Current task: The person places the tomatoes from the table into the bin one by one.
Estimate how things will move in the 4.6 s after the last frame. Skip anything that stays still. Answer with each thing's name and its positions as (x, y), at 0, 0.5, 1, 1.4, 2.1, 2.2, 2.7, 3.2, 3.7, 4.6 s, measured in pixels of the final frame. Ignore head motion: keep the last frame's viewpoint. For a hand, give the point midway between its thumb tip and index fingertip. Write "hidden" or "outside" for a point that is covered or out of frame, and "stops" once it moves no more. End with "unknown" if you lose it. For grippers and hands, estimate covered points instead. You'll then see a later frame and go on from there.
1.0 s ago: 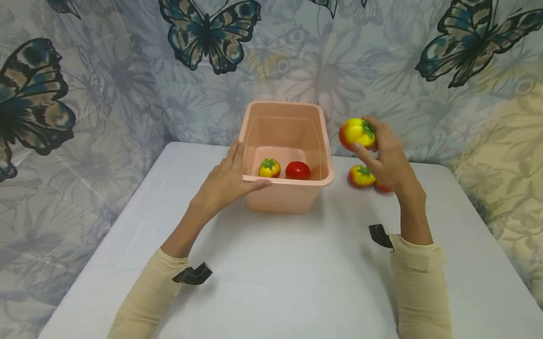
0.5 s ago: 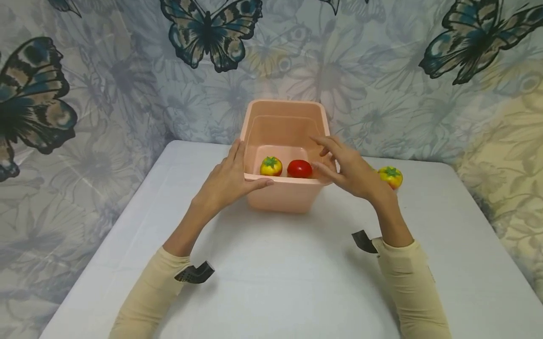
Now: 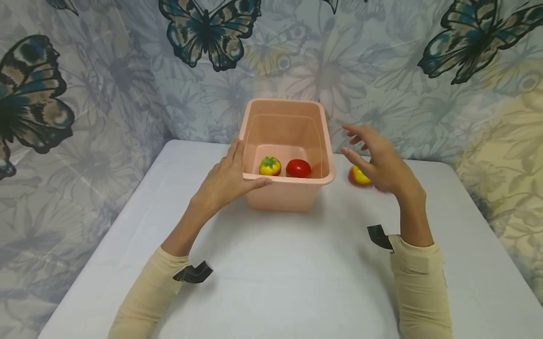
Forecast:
yellow-red tomato with green stem: (387, 179) (387, 179) (387, 179) (387, 179) (387, 179) (387, 179) (387, 177) (397, 170) (399, 152) (371, 137)
right hand: (351, 140) (374, 137) (402, 135) (404, 140) (399, 159) (397, 165) (395, 173) (405, 168) (403, 150) (380, 132)

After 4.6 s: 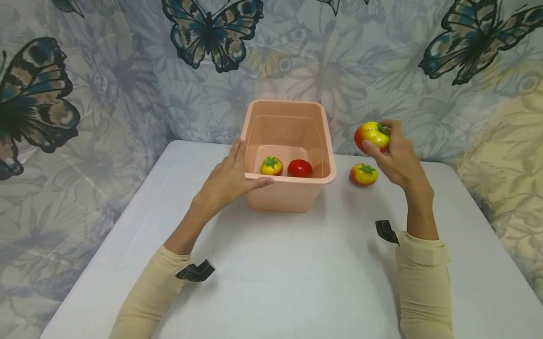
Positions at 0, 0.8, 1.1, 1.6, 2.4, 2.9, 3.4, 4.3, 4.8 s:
yellow-red tomato with green stem: (372, 137) (262, 165) stops
yellow-red tomato with green stem: (363, 174) (363, 174) (363, 174) (363, 174) (363, 174) (363, 174) (364, 174) (362, 174) (365, 158)
right hand: (380, 132) (329, 145) (344, 142) (360, 144) (384, 151) (379, 167) (375, 171) (371, 174) (371, 157)

